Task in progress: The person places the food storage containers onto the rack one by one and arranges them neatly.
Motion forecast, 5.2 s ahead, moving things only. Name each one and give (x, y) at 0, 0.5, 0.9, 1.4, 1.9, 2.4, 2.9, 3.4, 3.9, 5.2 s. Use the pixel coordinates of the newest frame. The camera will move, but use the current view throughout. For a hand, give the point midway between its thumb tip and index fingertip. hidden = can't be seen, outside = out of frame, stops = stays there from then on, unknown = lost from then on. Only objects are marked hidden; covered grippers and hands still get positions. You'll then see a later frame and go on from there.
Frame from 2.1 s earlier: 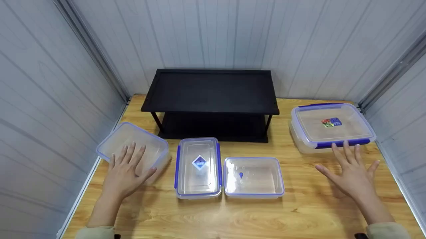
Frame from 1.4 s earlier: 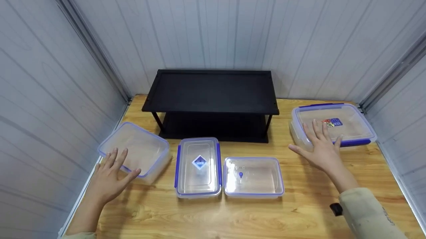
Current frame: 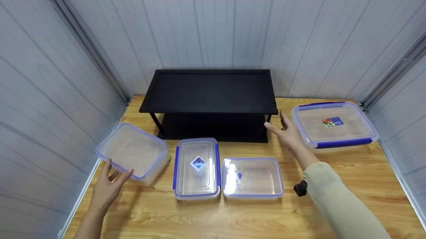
left hand: (118, 163) (118, 168) (127, 171) (130, 172) (130, 173) (131, 173) (131, 174) (131, 173) (131, 173) (122, 174)
right hand: (272, 115) (269, 113) (269, 117) (266, 116) stops

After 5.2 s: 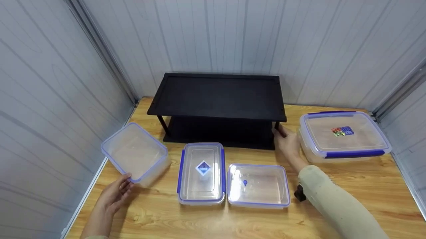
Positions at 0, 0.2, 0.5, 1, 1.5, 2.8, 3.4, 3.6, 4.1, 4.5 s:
tall clear container with pale blue rimmed lid: (135, 154) (135, 154) (136, 155) (136, 154) (136, 155) (120, 151) (110, 126) (118, 115) (150, 99) (173, 93)
left hand: (128, 175) (127, 177) (124, 176) (128, 178) (126, 178) (97, 174) (85, 153) (92, 142) (124, 120) (146, 109)

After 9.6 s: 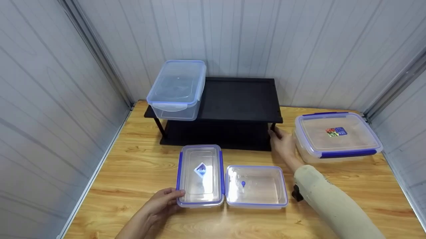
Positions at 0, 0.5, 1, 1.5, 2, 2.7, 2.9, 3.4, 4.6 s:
clear container with blue clips and diamond label: (200, 175) (198, 175) (195, 170) (203, 157) (211, 144) (228, 128) (232, 122) (238, 108) (243, 91)
left hand: (182, 191) (181, 189) (177, 185) (180, 173) (187, 159) (203, 145) (206, 138) (214, 122) (223, 103)

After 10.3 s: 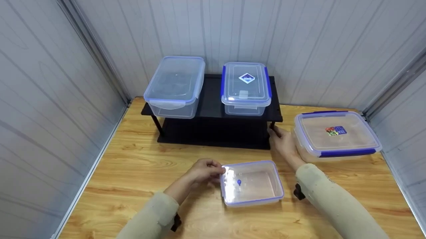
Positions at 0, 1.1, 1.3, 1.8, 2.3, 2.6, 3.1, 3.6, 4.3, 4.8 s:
small clear container with blue vent on lid: (252, 183) (241, 179) (242, 179) (236, 171) (229, 166) (221, 160) (205, 150) (197, 143) (191, 138) (187, 134)
left hand: (221, 169) (213, 182) (213, 183) (210, 179) (203, 175) (196, 172) (182, 166) (176, 158) (171, 151) (169, 143)

